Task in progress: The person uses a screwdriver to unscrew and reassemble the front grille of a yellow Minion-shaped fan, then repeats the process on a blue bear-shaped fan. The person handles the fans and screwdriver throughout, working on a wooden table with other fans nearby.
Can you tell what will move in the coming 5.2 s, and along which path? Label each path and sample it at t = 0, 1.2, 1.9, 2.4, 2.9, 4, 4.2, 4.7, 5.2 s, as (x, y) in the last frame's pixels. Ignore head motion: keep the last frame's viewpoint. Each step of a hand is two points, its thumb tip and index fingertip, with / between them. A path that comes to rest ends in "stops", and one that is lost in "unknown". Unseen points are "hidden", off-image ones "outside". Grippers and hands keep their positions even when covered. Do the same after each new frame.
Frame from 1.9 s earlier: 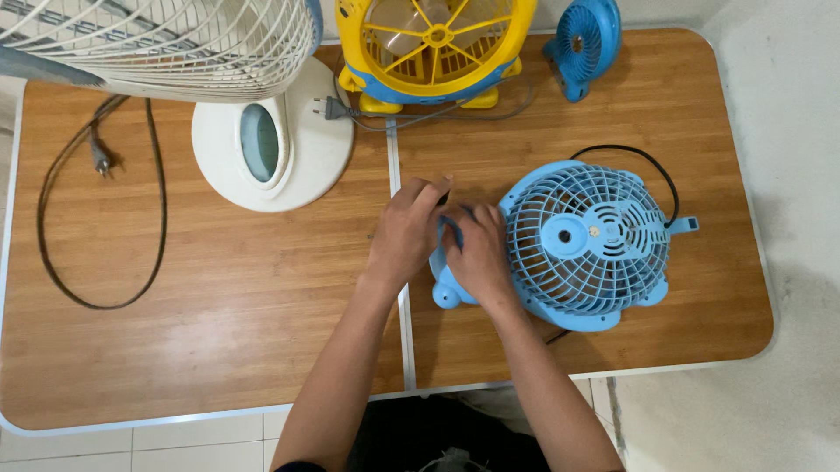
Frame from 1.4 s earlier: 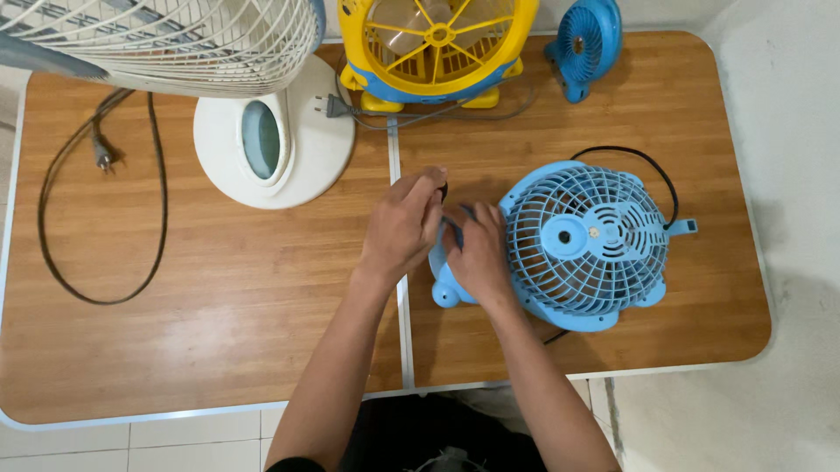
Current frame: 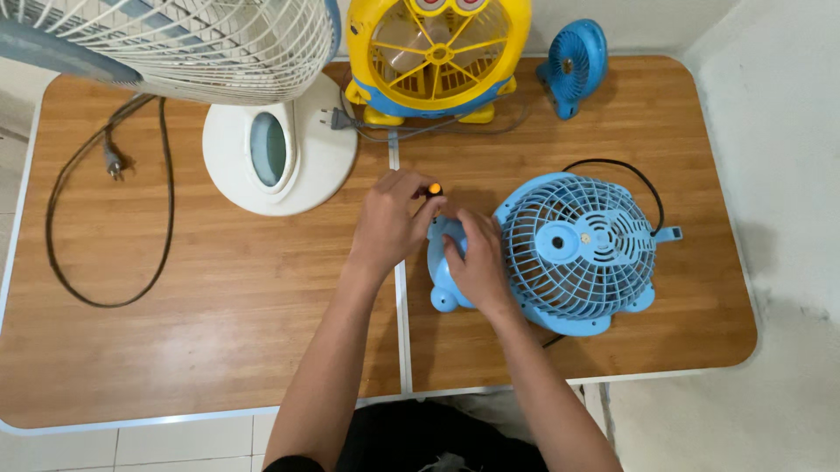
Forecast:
left hand: (442, 201)/(432, 186) (451, 210)/(445, 198) (443, 195)/(454, 169) (460, 204)/(427, 189) (436, 197)/(444, 179) (435, 203)/(445, 176) (451, 207)/(434, 188) (436, 195)/(447, 180) (452, 201)/(429, 193)
right hand: (444, 236)/(455, 209) (445, 218)/(445, 206) (447, 218)/(440, 197) (435, 229)/(440, 205) (439, 216)/(433, 198) (444, 217)/(440, 200) (442, 218)/(443, 197) (441, 221)/(436, 202) (434, 226)/(443, 198)

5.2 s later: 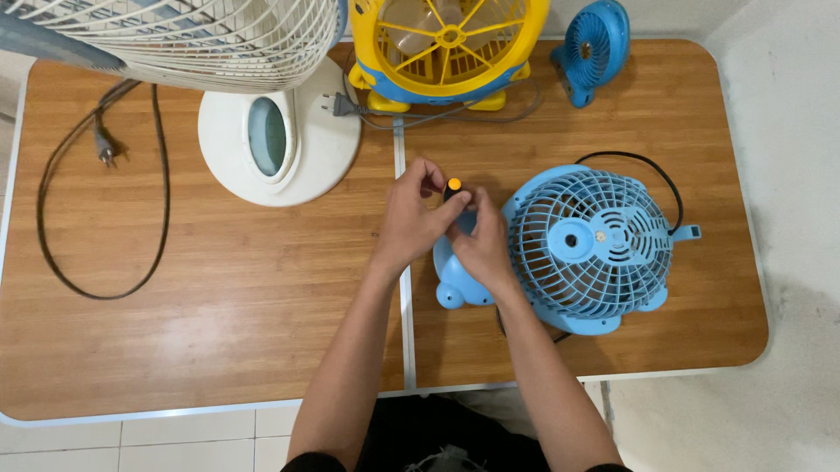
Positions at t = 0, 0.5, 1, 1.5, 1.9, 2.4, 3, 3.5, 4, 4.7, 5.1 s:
black and orange screwdriver: (453, 190) (451, 188) (451, 189) (458, 189) (467, 189) (469, 188) (470, 187) (472, 189) (476, 191) (477, 225) (516, 227)
small dark screw: hidden hidden hidden hidden hidden (442, 210) hidden hidden hidden (379, 225) (379, 225)
left hand: (466, 195)/(442, 185) (470, 192)/(461, 171) (451, 198)/(455, 173) (469, 201)/(452, 177) (439, 222)/(443, 198) (436, 215)/(433, 209) (376, 222)/(380, 213) (376, 225)/(384, 217) (351, 222)/(354, 208) (489, 232)/(484, 211) (526, 235)/(522, 213)
right hand: (444, 218)/(455, 190) (451, 215)/(448, 202) (454, 207)/(455, 195) (452, 217)/(455, 202) (460, 202)/(457, 189) (461, 202)/(456, 189) (461, 202)/(460, 192) (464, 203)/(460, 192) (467, 206)/(466, 195) (560, 229)/(560, 208) (603, 217)/(608, 196)

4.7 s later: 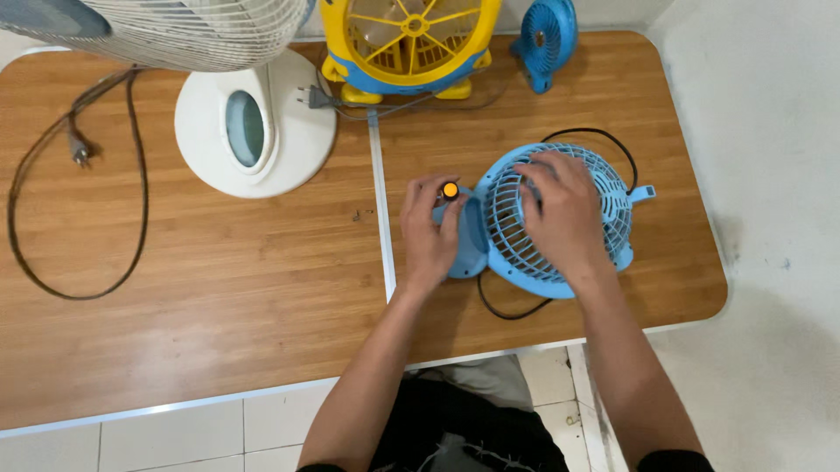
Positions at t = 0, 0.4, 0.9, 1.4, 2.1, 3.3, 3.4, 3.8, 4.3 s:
black and orange screwdriver: (449, 193) (485, 194) (478, 193) (434, 182) (415, 178) (384, 184) (383, 186) (383, 184) (393, 167)
light blue bear-shaped fan: (543, 220) (546, 210) (526, 200) (491, 192) (482, 187) (494, 188) stops
left hand: (461, 198)/(454, 178) (495, 201)/(489, 180) (478, 203)/(479, 180) (442, 190)/(439, 168) (431, 182)/(421, 168) (384, 175)/(390, 167) (386, 176)/(391, 167) (385, 177)/(391, 168) (401, 156)/(404, 152)
right hand: (523, 190)/(521, 170) (561, 180)/(564, 160) (538, 168)/(541, 148) (498, 156)/(500, 138) (518, 164)/(501, 158) (506, 187)/(522, 148) (488, 197)/(512, 152) (489, 200)/(510, 155) (513, 177)/(520, 156)

